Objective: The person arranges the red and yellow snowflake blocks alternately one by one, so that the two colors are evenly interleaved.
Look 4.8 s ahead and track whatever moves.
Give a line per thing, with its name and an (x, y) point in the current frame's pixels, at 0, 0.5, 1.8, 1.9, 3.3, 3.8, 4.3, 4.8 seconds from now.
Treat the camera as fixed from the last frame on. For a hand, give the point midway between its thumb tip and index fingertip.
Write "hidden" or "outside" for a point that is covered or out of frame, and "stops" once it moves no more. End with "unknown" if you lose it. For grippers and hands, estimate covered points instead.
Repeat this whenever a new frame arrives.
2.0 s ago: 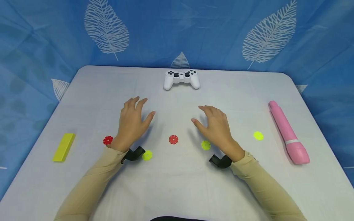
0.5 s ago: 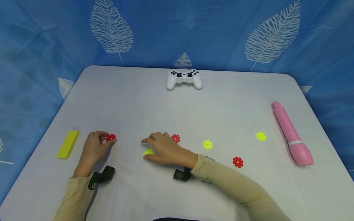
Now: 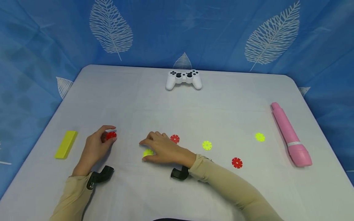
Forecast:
red snowflake block: (111, 136) (122, 125) (150, 108) stops
left hand: (115, 134) (127, 126) (155, 110) stops
right hand: (142, 153) (143, 153) (145, 156) (145, 155) (147, 154) (148, 156) (149, 159) (149, 160)

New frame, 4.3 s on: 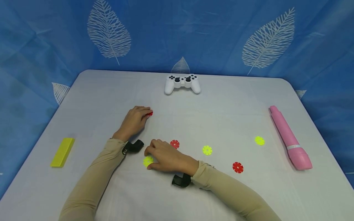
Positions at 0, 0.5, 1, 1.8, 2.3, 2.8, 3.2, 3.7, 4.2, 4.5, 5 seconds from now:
yellow snowflake block: (148, 161) (148, 161) (147, 162) (147, 159) (155, 140) (165, 120) (160, 112) stops
right hand: (147, 163) (146, 164) (143, 166) (145, 163) (154, 142) (164, 120) (161, 112) (156, 110) (155, 110) (156, 111) (161, 110)

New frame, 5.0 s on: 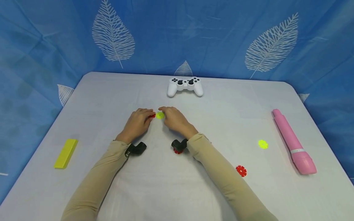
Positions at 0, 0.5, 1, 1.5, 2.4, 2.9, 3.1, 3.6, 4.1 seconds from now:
left hand: (154, 115) (160, 119) stops
right hand: (164, 113) (164, 121) (173, 129) (180, 138) (179, 151) stops

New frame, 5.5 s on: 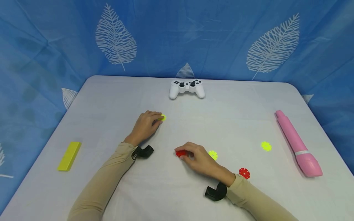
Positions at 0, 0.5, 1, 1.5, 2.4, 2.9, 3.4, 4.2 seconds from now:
red snowflake block: (181, 153) (190, 135) (179, 119) (171, 116) stops
right hand: (179, 155) (189, 136) (179, 119) (172, 115) (170, 115) (170, 116) (171, 115) (188, 130)

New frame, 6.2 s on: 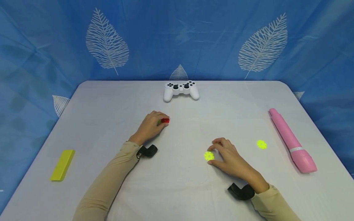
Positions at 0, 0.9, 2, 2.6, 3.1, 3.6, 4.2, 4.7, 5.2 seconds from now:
yellow snowflake block: (209, 156) (209, 156) (208, 160) (205, 157) (195, 138) (178, 123) (172, 118) stops
right hand: (210, 158) (207, 158) (204, 162) (204, 157) (194, 137) (177, 121) (172, 115) stops

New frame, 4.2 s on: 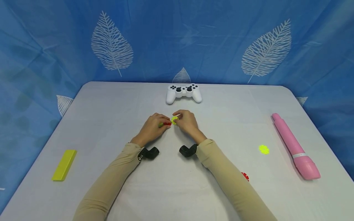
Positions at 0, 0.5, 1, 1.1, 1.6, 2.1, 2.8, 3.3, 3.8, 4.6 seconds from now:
right hand: (175, 118) (175, 120) (177, 119) (178, 119) (183, 126) (200, 142) (233, 162) (244, 176) (242, 179) (243, 181)

